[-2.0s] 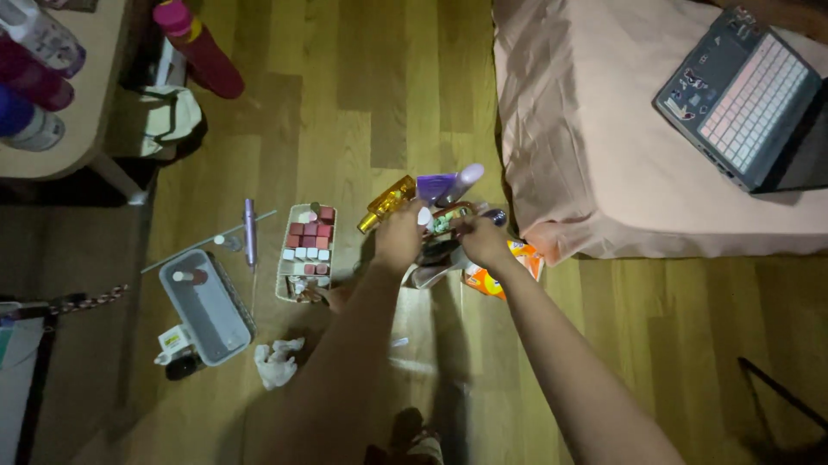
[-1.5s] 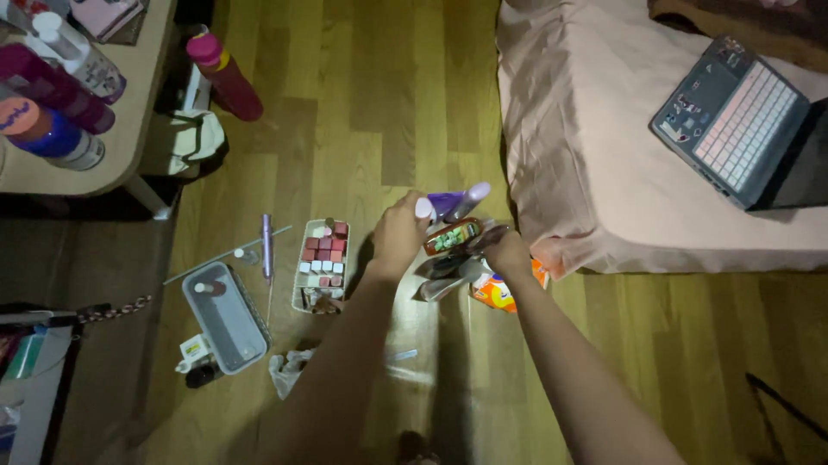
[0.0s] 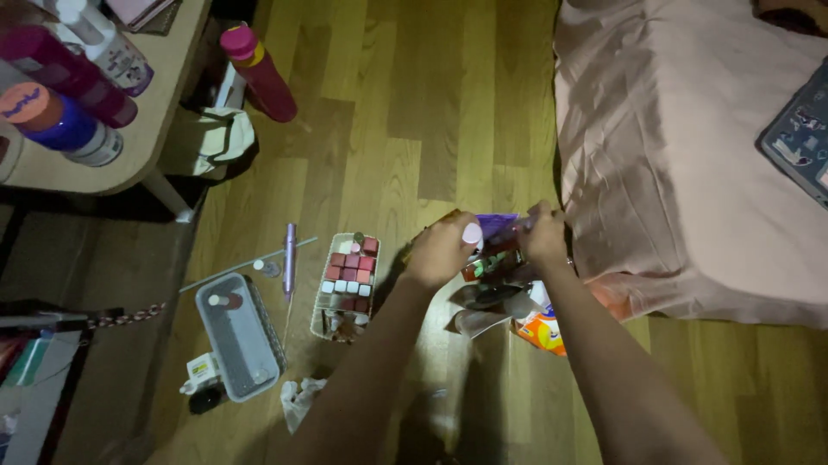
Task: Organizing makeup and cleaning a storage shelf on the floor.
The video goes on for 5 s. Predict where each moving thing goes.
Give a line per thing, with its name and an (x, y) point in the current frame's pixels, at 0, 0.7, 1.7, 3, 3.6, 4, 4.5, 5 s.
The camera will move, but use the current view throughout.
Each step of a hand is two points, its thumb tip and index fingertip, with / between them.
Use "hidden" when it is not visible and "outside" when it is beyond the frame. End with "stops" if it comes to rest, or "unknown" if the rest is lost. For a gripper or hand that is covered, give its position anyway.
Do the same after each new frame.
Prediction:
white bottle with pink cap: (470, 239) (539, 249) hidden hidden hidden hidden hidden hidden
lilac shampoo bottle: (515, 230) (704, 289) hidden hidden hidden hidden hidden hidden
left hand: (474, 242)/(472, 226) (553, 243)/(539, 220) unknown
right hand: (520, 229)/(534, 209) (621, 253)/(656, 223) unknown

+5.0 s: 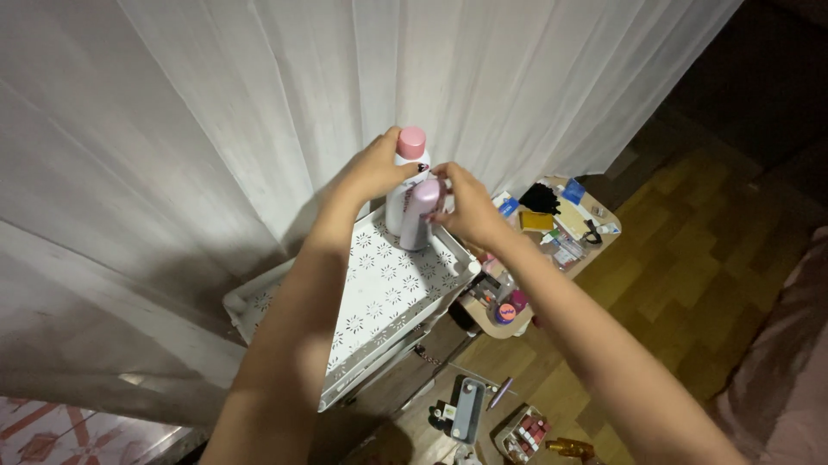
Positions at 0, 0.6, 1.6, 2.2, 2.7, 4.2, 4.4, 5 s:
left hand: (418, 167)/(402, 139) (417, 174)/(396, 129) (658, 305)/(661, 259) outside outside outside outside outside
right hand: (428, 218)/(431, 174) (411, 213)/(437, 189) (676, 313)/(700, 289) outside outside outside outside outside

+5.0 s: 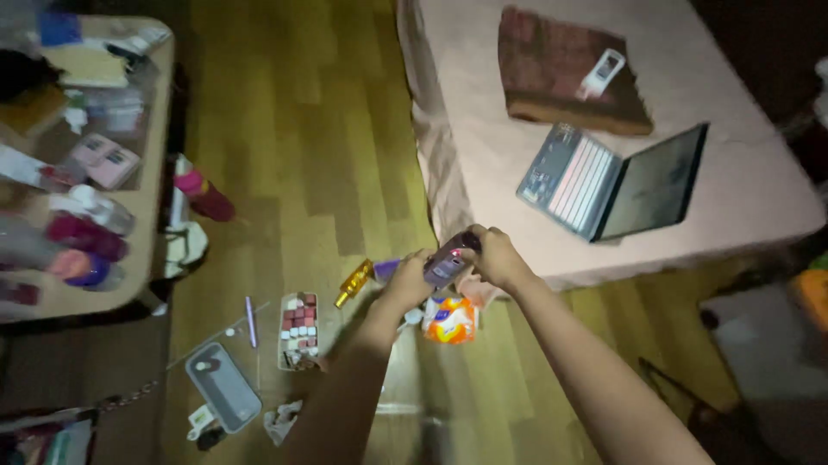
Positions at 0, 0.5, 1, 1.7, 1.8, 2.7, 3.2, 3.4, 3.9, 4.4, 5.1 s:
translucent dark purple bottle: (450, 260) (406, 160) hidden hidden hidden hidden hidden hidden hidden hidden hidden
left hand: (431, 278)/(436, 253) (455, 223)/(385, 174) (213, 238)/(190, 181) unknown
right hand: (462, 255)/(467, 236) (390, 130)/(434, 116) outside unknown

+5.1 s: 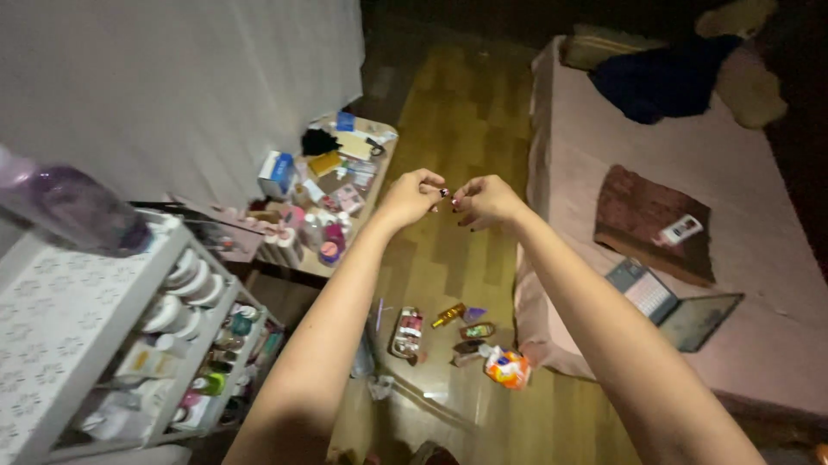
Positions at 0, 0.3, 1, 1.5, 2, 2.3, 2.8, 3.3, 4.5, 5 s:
purple Elseve tube: (474, 314) (474, 314) (474, 314) (474, 314) (468, 308) (466, 307) (467, 305) (481, 306) (332, 266) (70, 248)
amber bottle with green label: (477, 331) (477, 331) (477, 331) (477, 331) (466, 324) (463, 325) (467, 327) (485, 316) (359, 334) (198, 307)
left hand: (441, 193)/(442, 183) (486, 216)/(484, 201) (489, 285)/(490, 278) (466, 310)/(466, 306) (464, 307)/(464, 307) (461, 307)/(462, 307) (462, 304)/(463, 304) (470, 309)/(471, 308) (315, 198)/(307, 194) (111, 247)/(43, 194)
right hand: (457, 202)/(456, 202) (505, 232)/(504, 230) (510, 296)/(514, 294) (491, 321)/(489, 320) (478, 322)/(483, 322) (481, 333)/(483, 326) (487, 334)/(489, 328) (491, 319)/(494, 313) (334, 252)/(348, 232) (182, 215)/(189, 209)

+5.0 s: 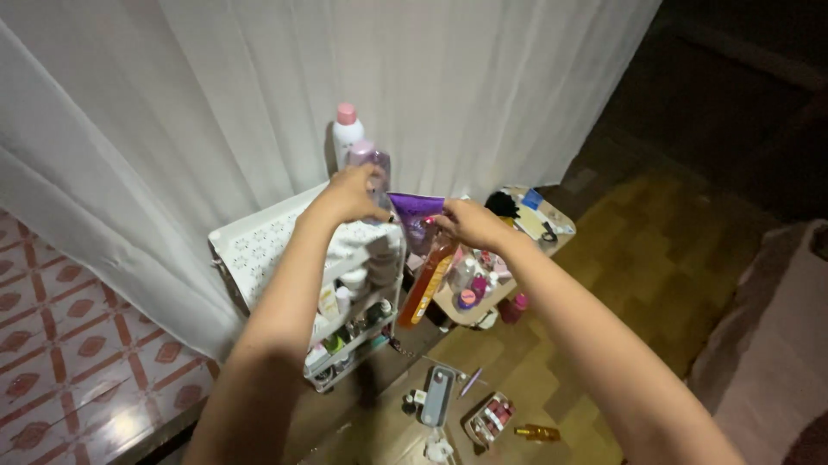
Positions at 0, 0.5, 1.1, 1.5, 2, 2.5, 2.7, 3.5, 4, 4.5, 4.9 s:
purple Elseve tube: (415, 217) (373, 194) (328, 207) (338, 205) (338, 209) (338, 206) (338, 207) (339, 205) (339, 204) (311, 186) (315, 180)
amber bottle with green label: (428, 280) (401, 241) (379, 202) (386, 207) (383, 198) (383, 193) (379, 190) (378, 201) (364, 202) stops
left hand: (389, 217)/(377, 171) (370, 214)/(365, 205) (331, 225)/(325, 219) (340, 223)/(335, 216) (341, 225)/(337, 217) (340, 222)/(336, 213) (341, 222)/(335, 214) (343, 221)/(334, 216) (341, 219)/(332, 215) (310, 198)/(303, 197) (316, 201)/(312, 194)
right hand: (433, 220)/(434, 218) (396, 198)/(398, 186) (388, 171)/(410, 145) (385, 185)/(411, 156) (388, 169)/(412, 157) (397, 175)/(385, 148) (399, 175)/(386, 149) (389, 189)/(390, 146) (377, 181)/(381, 134) (329, 160)/(317, 147) (323, 160)/(327, 159)

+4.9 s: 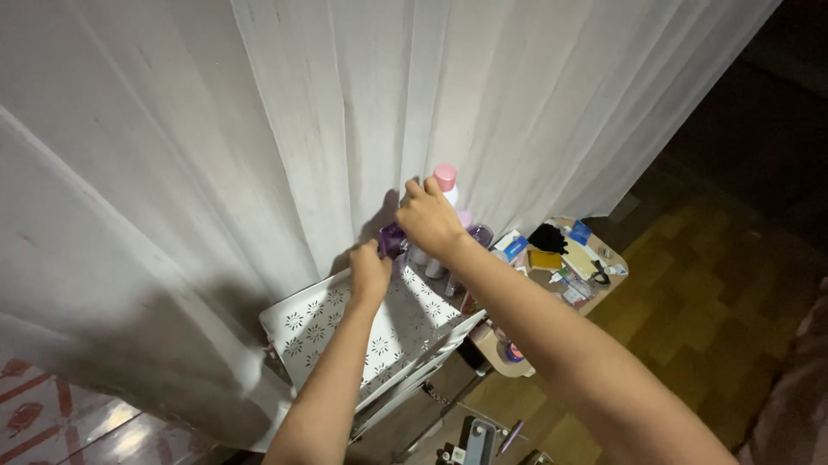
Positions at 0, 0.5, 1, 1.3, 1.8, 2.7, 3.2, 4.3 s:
purple Elseve tube: (393, 242) (395, 241) (402, 239) (400, 243) (397, 237) (415, 252) (415, 252) hidden
left hand: (386, 258)/(380, 249) (391, 254)/(384, 248) (397, 256)/(372, 226) (394, 242)/(381, 230) (393, 240)/(380, 237) (471, 273)/(475, 253) (642, 359)/(656, 339) outside
right hand: (409, 224)/(413, 221) (412, 219)/(413, 216) (435, 217)/(418, 196) (464, 238)/(452, 211) (454, 239)/(443, 214) (499, 261)/(500, 249) (680, 371)/(680, 357) outside

